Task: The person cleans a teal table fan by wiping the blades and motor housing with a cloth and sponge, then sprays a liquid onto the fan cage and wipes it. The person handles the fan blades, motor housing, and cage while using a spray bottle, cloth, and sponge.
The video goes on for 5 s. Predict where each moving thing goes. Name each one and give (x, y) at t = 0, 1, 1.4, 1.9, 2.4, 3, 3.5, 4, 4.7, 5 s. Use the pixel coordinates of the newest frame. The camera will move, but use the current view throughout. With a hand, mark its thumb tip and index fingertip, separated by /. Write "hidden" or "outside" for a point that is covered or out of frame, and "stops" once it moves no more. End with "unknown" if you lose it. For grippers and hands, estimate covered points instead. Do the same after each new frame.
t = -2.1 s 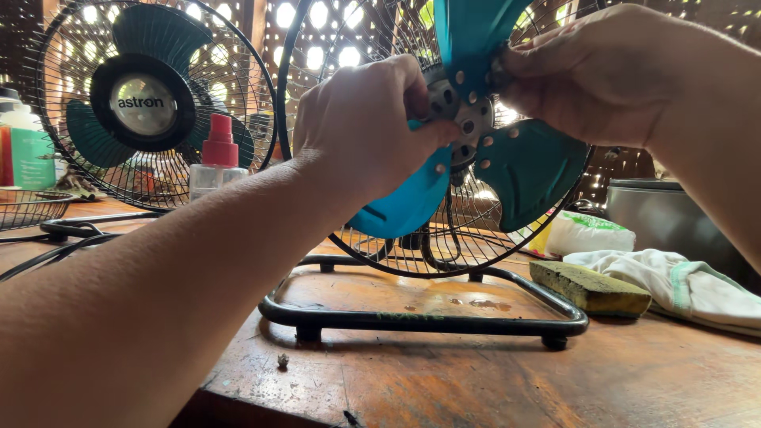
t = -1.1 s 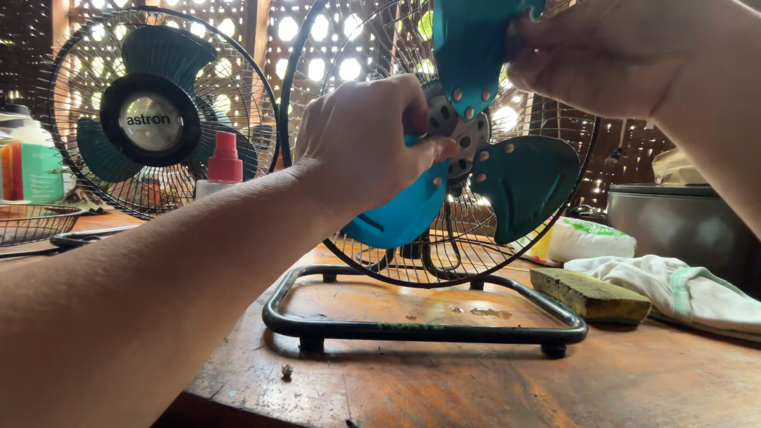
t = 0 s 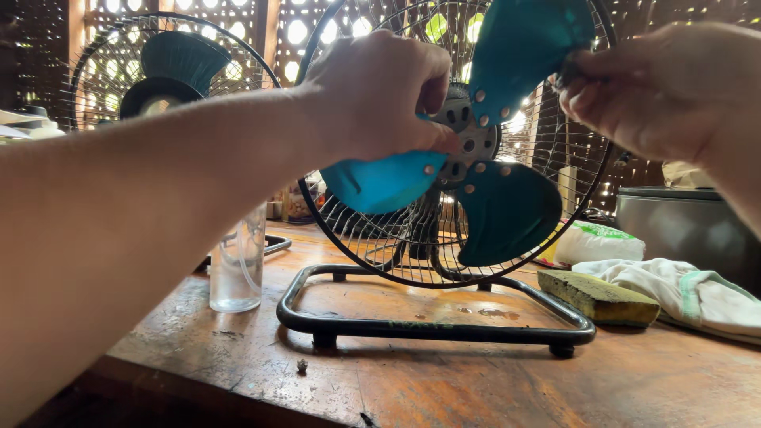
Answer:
small dirty cloth wad: (571, 74) (505, 33) (498, 39) (487, 48) outside (616, 15) (593, 98) (573, 168) (547, 218) (529, 230)
left hand: (448, 149)/(420, 109) (438, 135)/(387, 96) (438, 140)/(403, 100) (437, 144)/(399, 102) (434, 144)/(396, 101) (431, 142)/(391, 101) (431, 145)/(392, 103) (432, 146)/(391, 113) (538, 204)/(505, 212) (534, 255)/(496, 239)
right hand: (592, 50)/(579, 62) (519, 74)/(502, 40) (499, 92)/(514, 91) (472, 92)/(480, 86) (513, 53)/(512, 41) (589, 38)/(598, 18) (602, 102)/(595, 101) (612, 156)/(582, 175) (566, 219)/(556, 170) (547, 247)/(552, 186)

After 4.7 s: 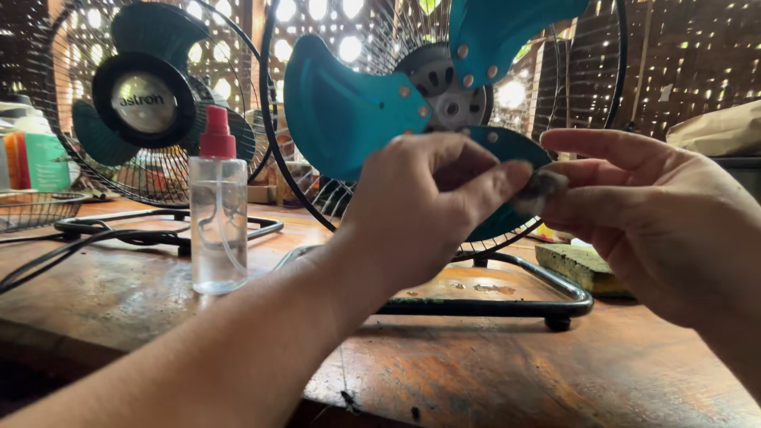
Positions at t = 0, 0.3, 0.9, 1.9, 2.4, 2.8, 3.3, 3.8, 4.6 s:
small dirty cloth wad: (541, 190) (521, 202) (497, 218) (511, 236) (515, 238) (517, 209) (546, 219) (540, 186) (605, 142)
left hand: (527, 172)/(495, 183) (524, 226)/(485, 212) (475, 207)/(485, 216) (478, 206)/(488, 218) (513, 216)/(505, 210) (500, 196)/(500, 191) (395, 18)/(325, 6) (364, 177)/(374, 173) (492, 160)/(496, 178)
right hand: (560, 190)/(550, 139) (540, 220)/(546, 156) (546, 223)/(535, 224) (562, 226)/(546, 225) (570, 213)/(540, 226) (564, 194)/(518, 218) (586, 202)/(548, 211) (575, 169)/(552, 173) (616, 150)/(627, 151)

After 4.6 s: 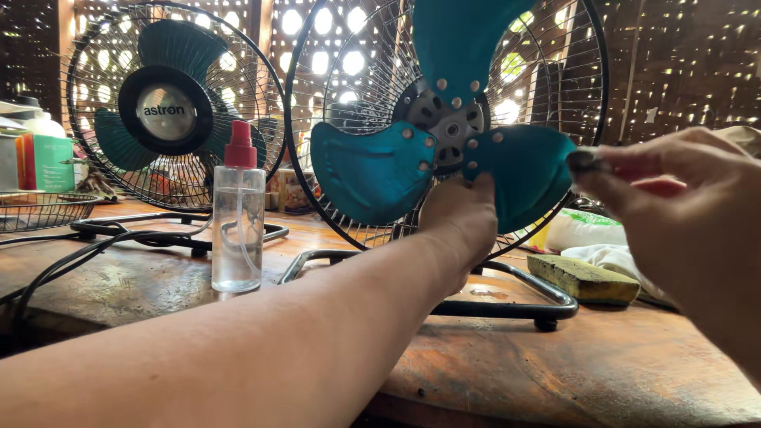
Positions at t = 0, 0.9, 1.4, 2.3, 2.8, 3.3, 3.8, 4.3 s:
table fan with exposed teal blades: (452, 128) (456, 117) (450, 114) (444, 109) (442, 112) (442, 119) (442, 124) (452, 115)
small dirty cloth wad: (583, 164) (524, 206) (526, 175) (550, 154) (546, 159) (598, 144) (577, 125) (574, 71)
left hand: (486, 176)/(489, 191) (469, 172)/(477, 186) (468, 165)/(480, 182) (469, 162)/(480, 175) (466, 164)/(477, 182) (467, 168)/(481, 184) (511, 182)/(469, 182) (525, 66)/(530, 61)
right hand: (592, 172)/(601, 173) (524, 211)/(525, 200) (535, 184)/(533, 172) (565, 172)/(567, 160) (555, 172)/(559, 164) (613, 150)/(606, 136) (577, 145)/(566, 135) (568, 89)/(563, 73)

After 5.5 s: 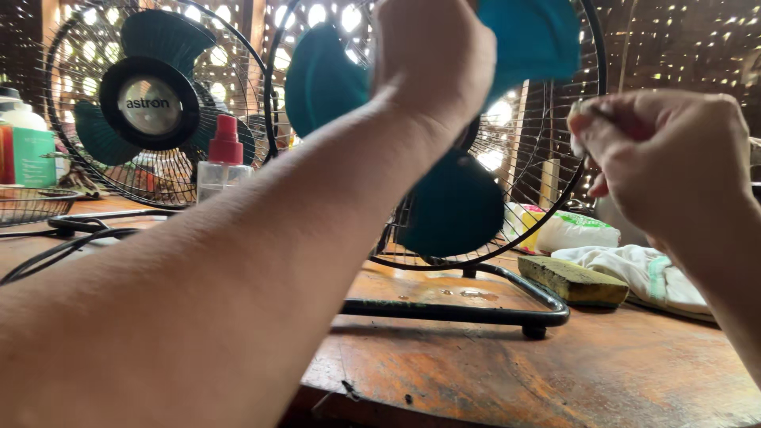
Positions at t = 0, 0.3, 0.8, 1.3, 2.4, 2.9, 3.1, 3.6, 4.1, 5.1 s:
table fan with exposed teal blades: (440, 119) (442, 125) (437, 130) (436, 124) (442, 125) (441, 126) (442, 127) (442, 126) (441, 132) (446, 134)
small dirty cloth wad: (583, 125) (586, 74) (554, 54) (558, 34) (551, 93) (506, 99) (525, 83) (599, 65) (547, 51) (501, 54)
left hand: (464, 23)/(468, 30) (470, 22)/(462, 27) (488, 32)/(500, 3) (488, 38)/(492, 33) (445, 65)/(451, 58) (471, 48)/(469, 48) (477, 47)/(472, 44) (485, 46)/(481, 48) (456, 45)/(459, 45) (482, 17)/(473, 35)
right hand: (585, 116)/(587, 116) (595, 91)/(588, 71) (584, 51)/(561, 62) (609, 54)/(574, 50) (554, 84)/(551, 72) (517, 85)/(500, 94) (513, 88)/(495, 108) (602, 74)/(576, 72) (566, 63)/(540, 58) (528, 68)/(509, 58)

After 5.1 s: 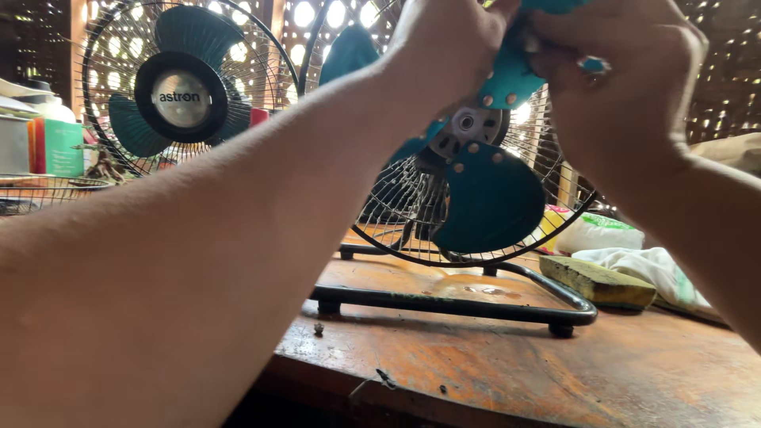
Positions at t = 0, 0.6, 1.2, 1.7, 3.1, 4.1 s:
table fan with exposed teal blades: (466, 122) (457, 116) (456, 117) (461, 115) (466, 115) (468, 98)
small dirty cloth wad: (530, 38) (555, 67) (504, 149) (482, 181) (372, 166) (416, 145)
left hand: (510, 1)/(498, 21) (373, 148)/(358, 164) (380, 209)/(363, 208) (391, 209)/(375, 218) (342, 153)/(355, 168) (341, 158)/(353, 174)
right hand: (557, 53)/(539, 42) (563, 90)/(564, 61) (516, 177)/(514, 142) (488, 201)/(484, 177) (391, 173)/(375, 164) (430, 163)/(418, 138)

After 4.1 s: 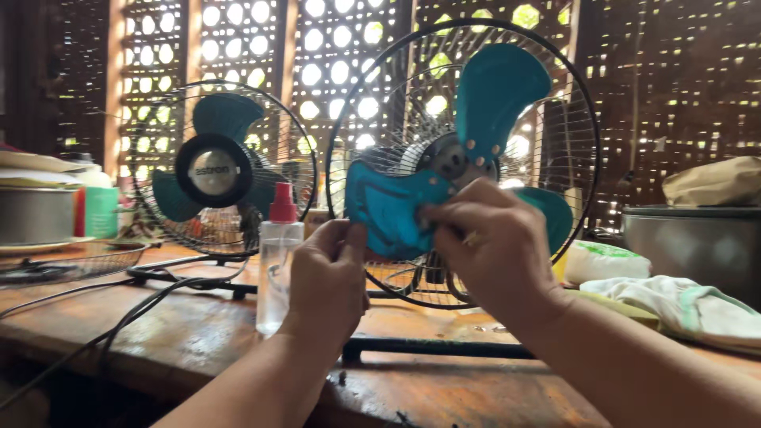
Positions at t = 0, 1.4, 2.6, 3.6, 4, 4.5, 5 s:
table fan with exposed teal blades: (466, 169) (473, 173) (471, 173) (456, 177) (463, 182) (461, 179) (456, 182)
small dirty cloth wad: (424, 216) (429, 205) (436, 185) (416, 193) (432, 194) (422, 193) (370, 183)
left hand: (361, 227)/(372, 238) (366, 232)/(376, 246) (371, 219)/(382, 235) (377, 223)/(385, 209) (391, 228)/(402, 225) (388, 230)/(390, 217) (377, 227)/(386, 224)
right hand: (438, 230)/(426, 211) (438, 222)/(430, 204) (451, 203)/(443, 181) (428, 203)/(415, 185) (440, 213)/(431, 188) (429, 205)/(422, 179) (391, 200)/(386, 180)

